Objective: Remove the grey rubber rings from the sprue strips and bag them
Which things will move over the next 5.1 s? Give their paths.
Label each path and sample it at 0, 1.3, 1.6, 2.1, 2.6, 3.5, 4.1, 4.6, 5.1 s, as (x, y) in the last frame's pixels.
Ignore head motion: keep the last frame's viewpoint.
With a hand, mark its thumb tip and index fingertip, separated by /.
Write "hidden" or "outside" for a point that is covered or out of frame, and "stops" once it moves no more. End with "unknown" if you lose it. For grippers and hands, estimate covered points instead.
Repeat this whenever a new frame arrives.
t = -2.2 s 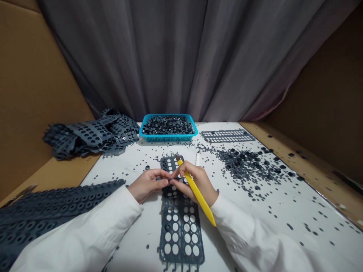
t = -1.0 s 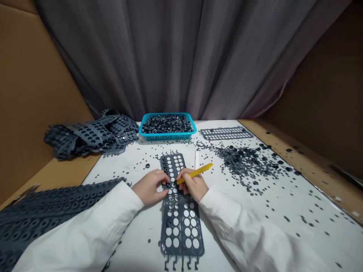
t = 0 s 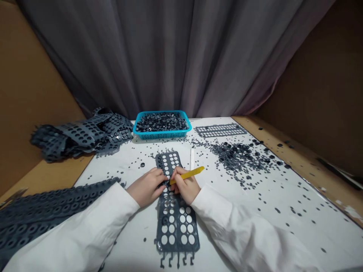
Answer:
yellow craft knife: (187, 175) (192, 171) (186, 188) (188, 186) (188, 187) (202, 178) (222, 149) (206, 136) (213, 132)
grey perforated sprue strip: (175, 201) (174, 203) (175, 201) (173, 202) (169, 203) (166, 199) (180, 167) (186, 142) (218, 114)
left hand: (165, 185)/(170, 183) (166, 181)/(166, 183) (165, 177)/(169, 177) (166, 178)/(163, 171) (166, 177)/(168, 181) (165, 174)/(165, 180) (171, 140)/(168, 152) (177, 125)/(178, 133) (209, 106)/(205, 117)
right hand: (175, 176)/(173, 180) (179, 169)/(177, 174) (171, 176)/(174, 174) (172, 176)/(183, 172) (169, 179)/(181, 173) (173, 168)/(188, 166) (182, 129)/(202, 132) (181, 112)/(194, 123) (198, 111)/(191, 115)

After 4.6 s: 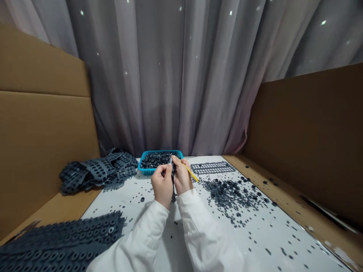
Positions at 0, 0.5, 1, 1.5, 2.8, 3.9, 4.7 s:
yellow craft knife: (191, 172) (195, 169) (224, 176) (215, 180) (187, 210) (230, 193) (178, 187)
grey perforated sprue strip: (173, 174) (186, 161) (178, 186) (176, 215) (180, 227) (192, 218) (180, 232)
grey rubber ring: hidden hidden (200, 164) (191, 176) hidden hidden hidden
left hand: (171, 164)/(172, 169) (185, 154)/(186, 160) (177, 168)/(175, 170) (168, 229)/(169, 217) (165, 165)/(166, 162) outside/(170, 241) outside/(168, 238)
right hand: (174, 155)/(183, 162) (185, 155)/(181, 157) (201, 161)/(204, 163) (194, 171)/(192, 175) (177, 209)/(179, 202) (198, 171)/(224, 175) (170, 180)/(176, 178)

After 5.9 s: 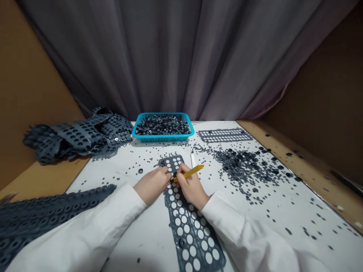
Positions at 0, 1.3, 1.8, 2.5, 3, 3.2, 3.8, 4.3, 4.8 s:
yellow craft knife: (188, 174) (191, 174) (192, 171) (188, 170) (188, 169) (188, 169) (189, 169) (188, 165) (183, 160)
left hand: (167, 180)/(168, 183) (162, 161)/(164, 164) (168, 167)/(168, 168) (158, 157)/(159, 162) (167, 176)/(172, 174) (167, 174)/(168, 178) (157, 154)/(157, 155) (157, 164)/(165, 164) (166, 172)/(169, 171)
right hand: (179, 174)/(180, 178) (180, 175)/(180, 178) (180, 170)/(179, 172) (178, 170)/(179, 173) (178, 169)/(179, 173) (178, 169)/(179, 173) (178, 169)/(180, 171) (177, 164)/(178, 167) (173, 164)/(175, 166)

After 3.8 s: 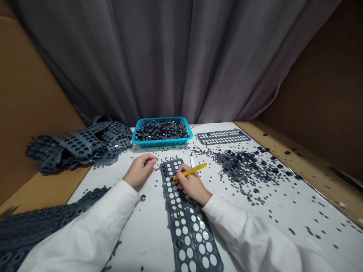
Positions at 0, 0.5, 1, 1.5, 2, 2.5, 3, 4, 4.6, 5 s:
yellow craft knife: (189, 172) (188, 168) (182, 164) (190, 161) (191, 161) (189, 161) (189, 163) (185, 167) stops
left hand: (156, 159)/(157, 160) (157, 169)/(166, 169) (167, 176)/(170, 176) (166, 173)/(168, 178) (166, 168)/(166, 172) (168, 171)/(169, 173) (167, 171)/(169, 174) (168, 171)/(168, 174) (161, 159)/(161, 161) (162, 162)/(164, 161)
right hand: (179, 173)/(180, 175) (177, 168)/(178, 171) (173, 168)/(175, 170) (179, 161)/(180, 166) (180, 162)/(181, 166) (178, 163)/(179, 167) (178, 163)/(178, 167) (176, 167)/(176, 170) (177, 166)/(177, 169) (177, 165)/(179, 168)

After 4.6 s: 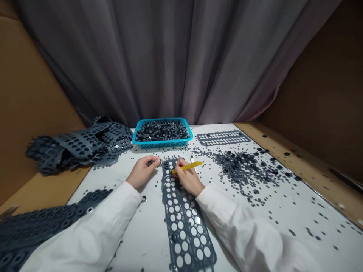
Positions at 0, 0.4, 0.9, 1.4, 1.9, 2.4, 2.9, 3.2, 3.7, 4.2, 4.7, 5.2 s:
yellow craft knife: (187, 167) (187, 167) (189, 177) (220, 158) (188, 160) (185, 160) stops
grey rubber ring: (158, 162) (162, 163) (166, 163) (149, 168) hidden hidden hidden hidden hidden hidden hidden hidden
left hand: (161, 161)/(161, 162) (162, 163)/(164, 163) (165, 170)/(166, 164) (153, 162)/(157, 158) (158, 165)/(161, 164) (164, 168)/(167, 167) (166, 167)/(170, 167) (166, 166)/(167, 169) (158, 144)/(157, 146) (162, 159)/(164, 159) (166, 162)/(166, 165) (168, 147)/(166, 149)
right hand: (177, 168)/(178, 170) (177, 166)/(179, 170) (173, 166)/(175, 165) (216, 152)/(220, 151) (179, 159)/(174, 163) (177, 161)/(174, 165) (176, 161)/(176, 167) (176, 161)/(176, 167) (177, 161)/(174, 166) stops

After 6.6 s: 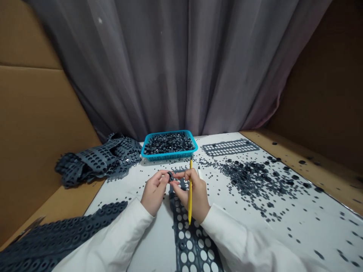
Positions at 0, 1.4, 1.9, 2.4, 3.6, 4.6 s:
yellow craft knife: (191, 192) (198, 175) (192, 177) (194, 176) (280, 142) (194, 214)
grey perforated sprue strip: (191, 222) (191, 222) (191, 222) (191, 222) (242, 144) (232, 149)
left hand: (170, 173)/(172, 175) (163, 144)/(162, 146) (163, 128)/(161, 128) unknown
right hand: (176, 183)/(185, 183) (187, 176)/(193, 170) (191, 180)/(190, 173) (193, 171)/(196, 167) (271, 144)/(277, 144) (196, 211)/(187, 215)

